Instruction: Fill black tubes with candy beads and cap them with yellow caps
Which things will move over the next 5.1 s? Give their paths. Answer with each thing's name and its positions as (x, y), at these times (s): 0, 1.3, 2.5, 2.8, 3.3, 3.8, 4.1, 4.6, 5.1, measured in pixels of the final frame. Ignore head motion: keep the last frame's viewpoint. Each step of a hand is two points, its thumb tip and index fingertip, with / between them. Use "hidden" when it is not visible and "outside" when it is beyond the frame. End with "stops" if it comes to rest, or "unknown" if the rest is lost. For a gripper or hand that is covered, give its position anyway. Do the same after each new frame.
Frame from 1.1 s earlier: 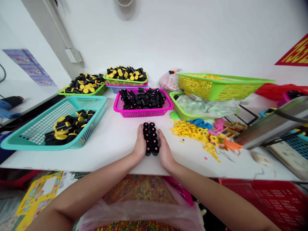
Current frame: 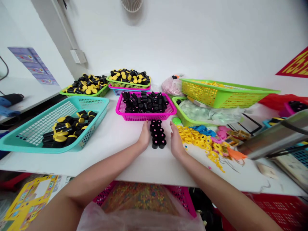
handful of black tubes: hidden (145, 106) (118, 124) (119, 118) (137, 118) (150, 112) (153, 110) (180, 110) (161, 121)
black tube with pink dot: hidden hidden hidden hidden (132, 122) (138, 124) (141, 123) (146, 121) (139, 122)
left hand: (145, 121)/(151, 120) (136, 121)/(139, 117) (122, 132)/(114, 118) (123, 126)/(122, 118) (133, 126)/(136, 120) (142, 126)/(143, 115) (147, 118)/(149, 113) (145, 124)/(150, 120) (138, 125)/(141, 121)
right hand: (172, 126)/(169, 120) (141, 111)/(143, 107) (116, 120)/(114, 113) (117, 116)/(117, 109) (133, 115)/(135, 111) (148, 118)/(151, 105) (150, 113)/(152, 104) (174, 112)/(182, 112) (161, 122)/(160, 116)

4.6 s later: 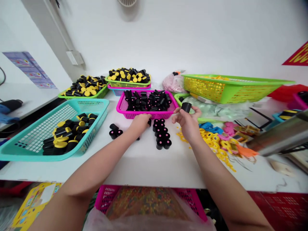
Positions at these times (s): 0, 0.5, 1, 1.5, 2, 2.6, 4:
handful of black tubes: (186, 108) (166, 121) (152, 130) (168, 110) (149, 126) (151, 127) (151, 127)
black tube with pink dot: (149, 121) (142, 122) stops
black tube with pink dot: hidden (142, 123) (137, 130) (139, 129) (140, 127) hidden (143, 127)
left hand: (148, 125)/(153, 120) (141, 126)/(144, 121) (137, 133)/(139, 128) (141, 133)/(142, 129) (141, 132)/(141, 122) (118, 134)/(122, 127) (125, 121)/(123, 120)
right hand: (179, 111)/(188, 110) (166, 122)/(164, 116) (150, 133)/(147, 127) (161, 118)/(164, 107) (149, 130)/(146, 125) (133, 139)/(133, 134) (107, 141)/(110, 133)

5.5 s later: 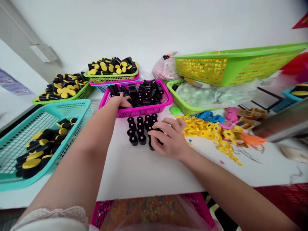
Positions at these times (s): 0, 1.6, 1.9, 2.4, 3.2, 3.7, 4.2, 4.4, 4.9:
black tube with pink dot: hidden (110, 83) (109, 123) (99, 132) (130, 158) (134, 158) (136, 150) stops
black tube with pink dot: hidden hidden (103, 112) (94, 121) (94, 133) (94, 133) (94, 133) (94, 133) (101, 130)
left hand: (133, 111)/(131, 98) (116, 94)/(114, 86) (111, 127)/(113, 121) (105, 133)/(109, 124) (133, 180)/(141, 160) (130, 178)/(131, 171) (136, 157)/(133, 142) (135, 154)/(134, 140) (103, 132)/(108, 125)
right hand: (153, 136)/(148, 135) (153, 132)/(150, 133) (151, 135)/(147, 136) (151, 133)/(148, 134) (141, 154)/(137, 140) (142, 153)/(145, 149) (144, 151)/(142, 145) (143, 151)/(144, 145) (144, 148)/(143, 148)

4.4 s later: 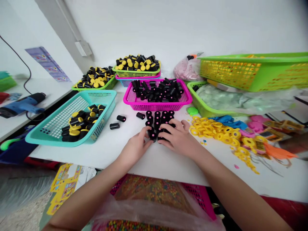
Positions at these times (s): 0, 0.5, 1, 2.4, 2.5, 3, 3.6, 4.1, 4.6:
black tube with pink dot: (121, 119) (123, 118) (132, 142) (134, 139) stops
black tube with pink dot: (141, 116) (141, 116) (137, 115) (141, 137) stops
black tube with pink dot: (115, 126) (115, 126) (115, 126) (115, 126) (115, 126) (115, 126) (121, 118) (126, 117) (127, 117)
left hand: (151, 142)/(151, 130) (124, 120)/(128, 115) (137, 144)/(139, 137) (138, 108)/(144, 107) (145, 104)/(151, 106) (152, 103)/(160, 110) (123, 119)/(123, 117) (130, 118)/(128, 114) (131, 119)/(129, 115)
right hand: (159, 141)/(160, 136) (160, 138)/(159, 138) (140, 114)/(138, 112) (186, 107)/(183, 106) (189, 108)/(187, 107) (188, 110)/(185, 109) (170, 94)/(173, 87) (156, 110)/(156, 97) (157, 105)/(155, 100)

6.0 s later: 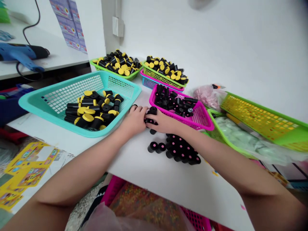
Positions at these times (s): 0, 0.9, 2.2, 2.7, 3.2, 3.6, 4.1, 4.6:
handful of black tubes: (151, 119) (161, 130) (159, 127) (158, 126) (160, 126) (164, 129) (160, 131) (160, 131)
left hand: (143, 120)/(148, 109) (149, 138)/(159, 131) (154, 128)/(159, 120) (148, 132)/(143, 122) (149, 122)/(151, 115) (152, 124)/(155, 115) (143, 116)/(150, 117) (145, 121)/(146, 115)
right hand: (147, 123)/(143, 119) (167, 134)/(165, 127) (166, 133)/(161, 125) (161, 123)/(155, 121) (162, 123)/(163, 124) (165, 126)/(161, 124) (156, 111)/(155, 111) (152, 115)/(152, 115)

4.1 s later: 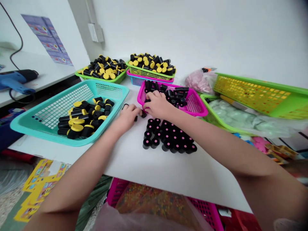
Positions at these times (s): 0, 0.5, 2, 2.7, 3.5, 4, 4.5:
black tube with pink dot: (147, 144) (147, 144) (147, 144) (147, 144) (144, 143) outside outside
left hand: (134, 116)/(142, 115) (138, 120)/(137, 114) (137, 114)/(136, 112) (166, 101)/(170, 79) (151, 146)/(148, 136) outside outside
right hand: (145, 109)/(145, 108) (142, 113)/(142, 113) (187, 108)/(181, 110) (209, 120)/(203, 124) outside outside outside

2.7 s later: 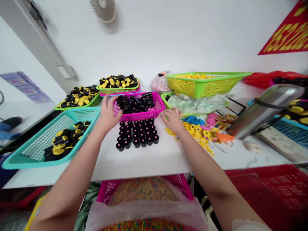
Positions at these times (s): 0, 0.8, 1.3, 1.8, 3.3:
black tube with pink dot: (120, 146) (118, 147) outside outside outside
small pink scoop: hidden (164, 224) outside outside outside
left hand: (123, 111)/(119, 96) (123, 147)/(120, 141) outside outside outside
right hand: (162, 114)/(161, 118) (173, 222)/(159, 211) outside outside outside

